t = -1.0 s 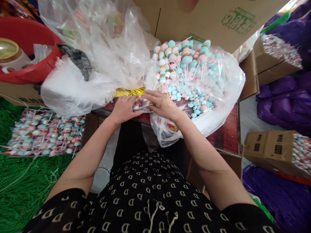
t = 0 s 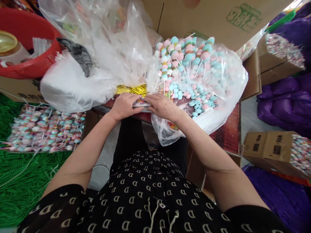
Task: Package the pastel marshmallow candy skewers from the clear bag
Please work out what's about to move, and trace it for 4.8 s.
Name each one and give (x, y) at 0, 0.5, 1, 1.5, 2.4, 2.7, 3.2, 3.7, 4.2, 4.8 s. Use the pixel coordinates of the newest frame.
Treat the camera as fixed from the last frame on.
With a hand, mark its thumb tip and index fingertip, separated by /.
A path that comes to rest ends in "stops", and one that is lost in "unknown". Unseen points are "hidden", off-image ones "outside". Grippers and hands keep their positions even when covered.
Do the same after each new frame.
stack of printed clear wrappers: (139, 105) (139, 105) (139, 105) (139, 106) (139, 106) (140, 105) (139, 106) (137, 109) (130, 106) (131, 108)
stack of printed clear wrappers: hidden hidden hidden hidden hidden hidden hidden (140, 102) (153, 96) (140, 97)
left hand: (143, 107)/(142, 98) (142, 109)/(135, 88) (143, 110)/(134, 88) (143, 110)/(133, 87) (141, 112)/(137, 97) (136, 111)/(141, 104) (134, 109)/(140, 103) (129, 109)/(134, 105) (120, 107)/(127, 101) (120, 109)/(126, 101)
right hand: (147, 107)/(140, 102) (148, 107)/(143, 104) (147, 107)/(144, 106) (149, 106)/(147, 106) (149, 105)/(143, 99) (149, 103)/(144, 97) (150, 103)/(146, 98) (158, 106)/(150, 100) (164, 101)/(157, 98) (151, 106)/(143, 98)

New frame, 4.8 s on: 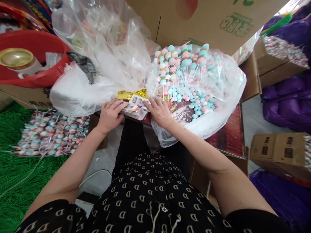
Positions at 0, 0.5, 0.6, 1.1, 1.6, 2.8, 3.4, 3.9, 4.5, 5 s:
stack of printed clear wrappers: (132, 111) (132, 113) (132, 113) (131, 111) (124, 105) stops
single printed clear wrapper: hidden hidden hidden hidden (156, 109) (168, 117) (168, 120) (170, 114) (164, 105) (160, 105)
pastel marshmallow candy skewer: hidden hidden hidden hidden hidden hidden hidden hidden (201, 59) (202, 68)
left hand: (122, 113)/(127, 105) (128, 117)/(131, 106) (128, 117)/(131, 106) (123, 116)/(129, 104) (150, 109)/(150, 103) (170, 120)/(162, 119) (173, 122)/(161, 128) (169, 116)/(165, 118) (162, 105)/(159, 110) (161, 107)/(158, 109)
right hand: (151, 109)/(144, 102) (153, 115)/(145, 106) (153, 114)/(145, 106) (152, 113)/(147, 105) (172, 116)/(165, 113) (180, 119)/(176, 119) (176, 119)/(173, 120) (182, 108)/(183, 123) (193, 70)/(192, 74) (203, 90)/(200, 97)

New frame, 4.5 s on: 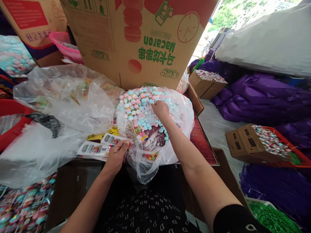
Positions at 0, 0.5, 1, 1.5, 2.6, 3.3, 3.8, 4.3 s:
single printed clear wrapper: (133, 140) (128, 143) (132, 150) (141, 152) (142, 145) (137, 130) (141, 133) (140, 134)
pastel marshmallow candy skewer: (155, 97) (153, 107) (159, 148) (160, 153) (152, 149) (150, 147) (148, 147) (147, 148)
left hand: (130, 142)/(131, 145) (128, 146)/(128, 146) (130, 150)/(131, 151) (136, 153)/(139, 152) (124, 138)/(145, 127) (151, 139)/(151, 136) (151, 150)/(152, 140) (150, 140)/(149, 140)
right hand: (152, 105)/(153, 107) (159, 122)/(160, 127) (176, 151)/(173, 152) (177, 155)/(175, 157) (167, 156)/(164, 158) (161, 160)/(160, 160) (159, 160)/(152, 158) (159, 161)/(153, 162)

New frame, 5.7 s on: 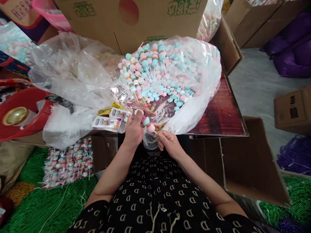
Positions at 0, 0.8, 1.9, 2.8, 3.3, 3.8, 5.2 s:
single printed clear wrapper: (127, 101) (123, 109) (123, 111) (144, 116) (150, 124) (150, 124) (147, 121)
pastel marshmallow candy skewer: (146, 121) (146, 121) (150, 124) (175, 106) (180, 103) (175, 106) (168, 105)
left hand: (142, 107)/(144, 109) (135, 107)/(142, 107) (121, 103)/(128, 103) (149, 112)/(154, 108) (150, 111)/(146, 119) (149, 114)/(145, 123) (140, 107)/(142, 112)
right hand: (157, 133)/(154, 138) (157, 132)/(156, 132) (157, 132)/(157, 133) (158, 123)/(157, 123) (168, 119)/(170, 126) (164, 120)/(165, 127) (159, 123)/(159, 123)

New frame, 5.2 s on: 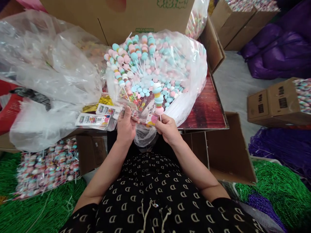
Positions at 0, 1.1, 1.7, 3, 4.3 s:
single printed clear wrapper: (138, 117) (131, 113) stops
pastel marshmallow candy skewer: (159, 100) (159, 123) (160, 123) (160, 122) (156, 123)
left hand: (130, 102)/(131, 108) (121, 98)/(124, 104) (121, 97)/(124, 106) (122, 98)/(123, 102) (122, 98)/(124, 106)
right hand: (150, 118)/(149, 118) (169, 132)/(173, 142) (170, 132)/(171, 140) (176, 129)/(170, 128) (171, 129)/(170, 131)

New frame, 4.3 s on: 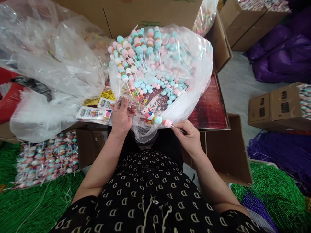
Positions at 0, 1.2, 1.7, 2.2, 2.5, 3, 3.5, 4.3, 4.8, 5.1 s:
single printed clear wrapper: (136, 108) (137, 108) (137, 109) (136, 109) (135, 109) (130, 93) (130, 100) (135, 87) (125, 83) (131, 82)
pastel marshmallow candy skewer: (158, 120) (159, 117) (158, 115) (155, 117) (154, 117) (153, 113) (150, 115) (148, 112) (148, 109) (148, 108)
left hand: (126, 92)/(127, 101) (126, 92)/(126, 102) (128, 93)/(126, 101) (130, 95)/(127, 101) (129, 94)/(127, 101) (136, 89)/(136, 90) (140, 92)/(144, 99) (140, 92)/(144, 87) (138, 87)/(144, 91) (141, 90)/(148, 98)
right hand: (173, 127)/(171, 129) (171, 126)/(169, 129) (170, 125)/(168, 126) (167, 124)/(168, 126) (167, 124)/(165, 125) (162, 123)/(163, 125) (163, 123)/(159, 124) (157, 123)/(157, 125) (161, 122)/(154, 125) (161, 121)/(155, 125)

